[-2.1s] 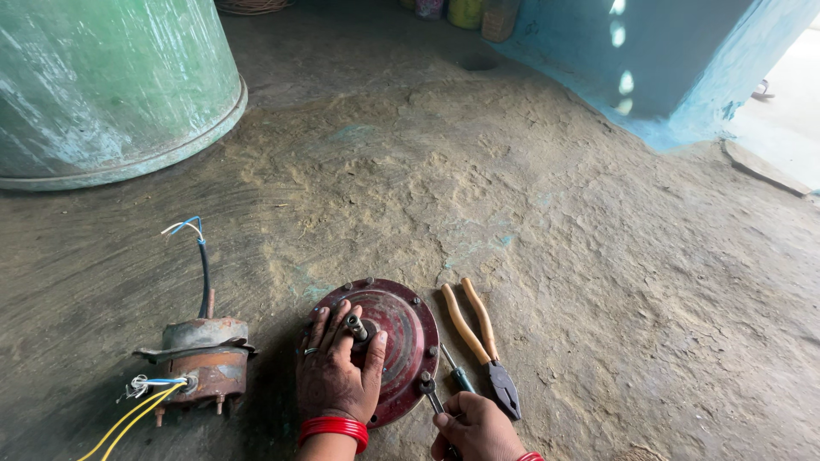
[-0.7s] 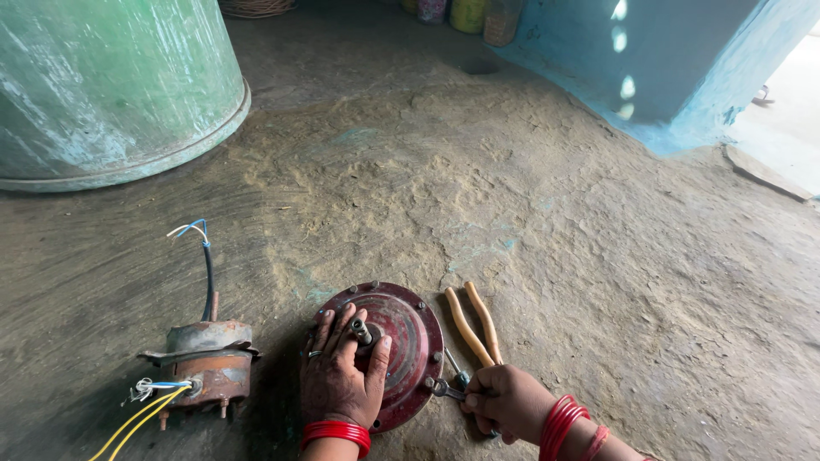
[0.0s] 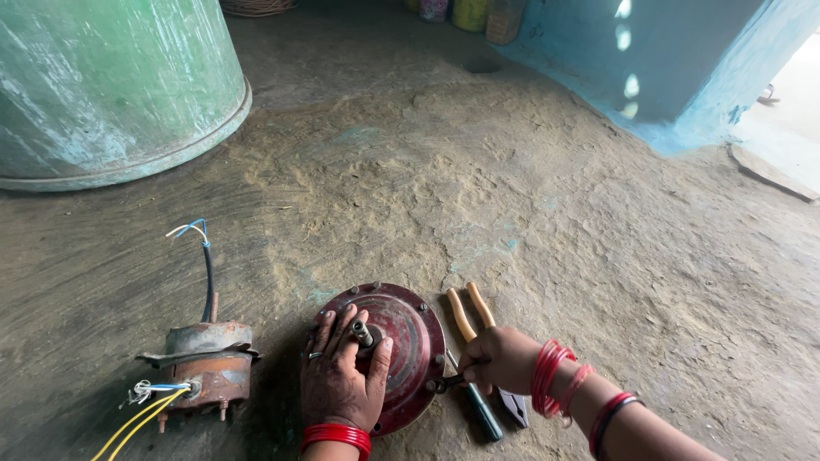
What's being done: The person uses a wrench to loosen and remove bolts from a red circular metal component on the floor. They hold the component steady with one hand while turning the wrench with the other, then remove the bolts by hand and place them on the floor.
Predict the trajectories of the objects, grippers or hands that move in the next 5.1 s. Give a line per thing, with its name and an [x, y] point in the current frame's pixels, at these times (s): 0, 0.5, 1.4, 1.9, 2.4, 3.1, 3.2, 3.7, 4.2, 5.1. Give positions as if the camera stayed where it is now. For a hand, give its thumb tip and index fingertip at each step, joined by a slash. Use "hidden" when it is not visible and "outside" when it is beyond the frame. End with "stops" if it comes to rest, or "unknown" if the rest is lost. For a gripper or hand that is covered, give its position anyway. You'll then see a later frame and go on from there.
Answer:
small steel wrench: [466, 375] [450, 362] [456, 356] [460, 423] [449, 418] [472, 393] [469, 381] [460, 364] [464, 417] [464, 397]
right hand: [468, 374]/[463, 377] [457, 354]/[451, 352] [459, 360]/[483, 339] [467, 425]/[479, 441] [458, 429]/[461, 443] [481, 395]/[484, 393] [479, 375]/[485, 374] [471, 357]/[477, 358] [477, 421]/[478, 447] [478, 408]/[484, 426]

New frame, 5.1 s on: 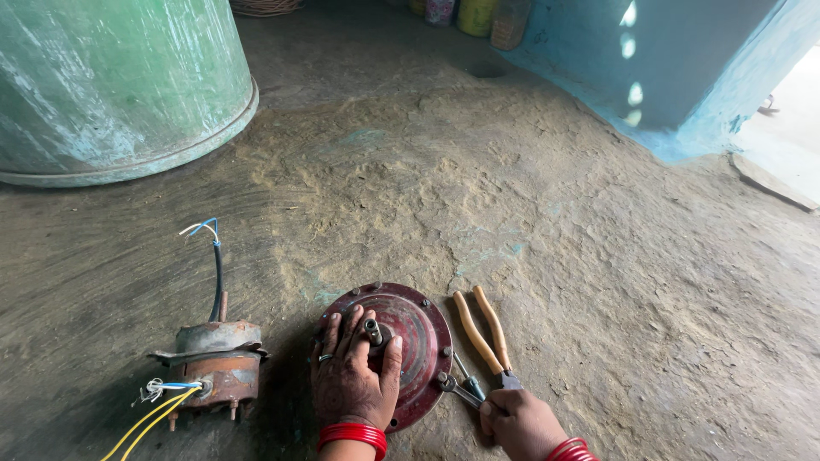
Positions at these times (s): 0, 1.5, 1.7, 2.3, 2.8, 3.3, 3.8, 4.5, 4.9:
small steel wrench: [474, 400] [510, 379] [554, 384] [544, 389] stops
right hand: [487, 411]/[493, 429] [516, 388]/[516, 372] [468, 392]/[480, 364] [444, 395]/[437, 369] [434, 396]/[444, 371] [434, 391]/[439, 372] stops

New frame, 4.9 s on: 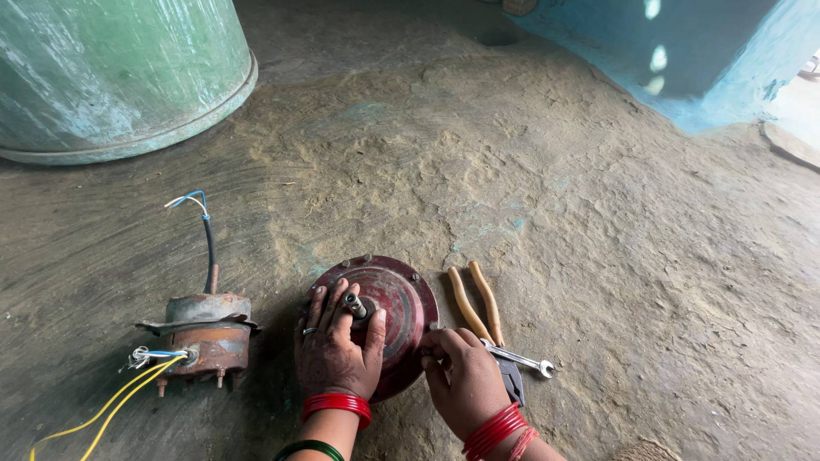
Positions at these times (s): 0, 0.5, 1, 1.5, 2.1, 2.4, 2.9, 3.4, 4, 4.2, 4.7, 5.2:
small metal bolt: [425, 351] [425, 351] [425, 352] [425, 351] [426, 351] [426, 352] [427, 350] [432, 354] [450, 418] [456, 419] [509, 321] [552, 313]
right hand: [420, 363]/[424, 344] [422, 366]/[426, 342] [417, 368]/[428, 345] [418, 366]/[427, 341] [420, 365]/[424, 337] [422, 361]/[421, 346] [421, 367]/[423, 333] [435, 354]/[419, 345] [455, 365]/[446, 353] [464, 431]/[449, 417] [501, 305]/[490, 292] [559, 286]/[545, 270]

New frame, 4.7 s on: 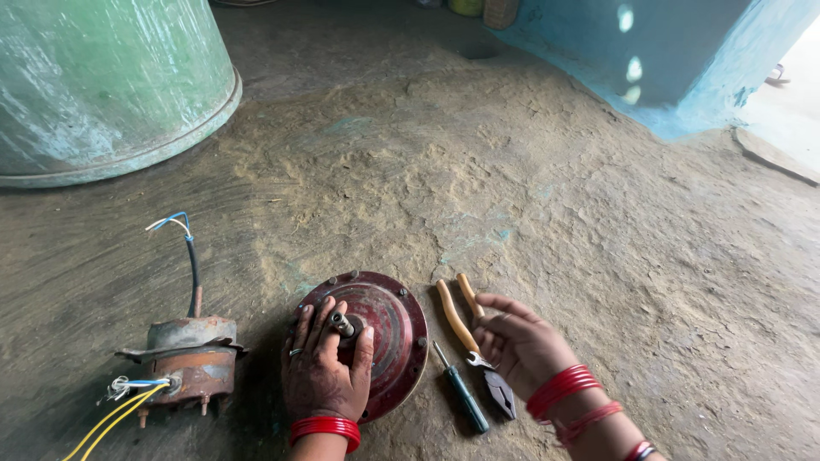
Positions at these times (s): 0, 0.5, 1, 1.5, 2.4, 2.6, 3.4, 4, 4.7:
small steel wrench: [484, 362] [484, 362] [484, 362] [484, 362] [484, 362] [484, 362] [484, 362] [495, 355] [463, 341]
small metal bolt: [495, 336] [538, 324] [531, 320] [529, 320] stops
right hand: [487, 319]/[476, 306] [544, 297]/[530, 282] [566, 291]/[527, 305] [482, 340]/[510, 308] [447, 362]/[448, 353] [462, 349]/[461, 330] [416, 344]/[417, 335] [511, 373]/[490, 344] [471, 353]/[468, 353]

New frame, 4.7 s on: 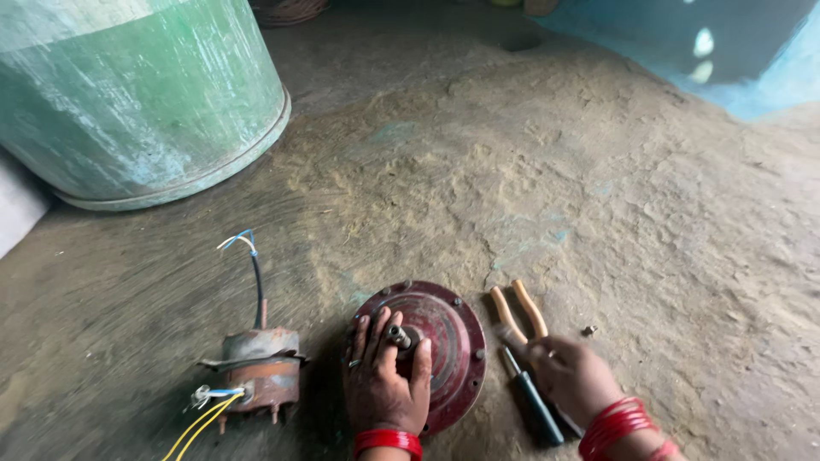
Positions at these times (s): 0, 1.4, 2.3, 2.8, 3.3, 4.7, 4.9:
small steel wrench: [532, 350] [520, 384] [518, 342] [516, 403] [502, 396] [525, 352] [522, 343]
right hand: [535, 358]/[532, 358] [511, 380]/[517, 371] [524, 346]/[525, 344] [518, 400]/[515, 416] [500, 391]/[494, 405] [523, 348]/[529, 360] [520, 337]/[524, 343]

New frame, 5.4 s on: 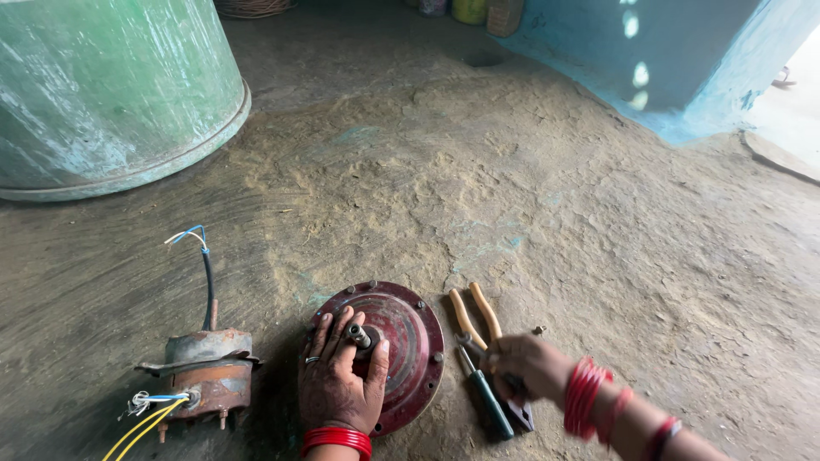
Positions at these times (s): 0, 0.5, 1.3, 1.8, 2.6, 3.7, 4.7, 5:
small steel wrench: [487, 355] [453, 399] [467, 387] [470, 353] [455, 407] [463, 385] [474, 376] [459, 411]
right hand: [490, 362]/[484, 372] [449, 403]/[444, 413] [466, 390]/[466, 408] [477, 355]/[483, 362] [448, 404]/[445, 415] [464, 384]/[465, 401] [475, 375]/[474, 391] [458, 405]/[457, 423]

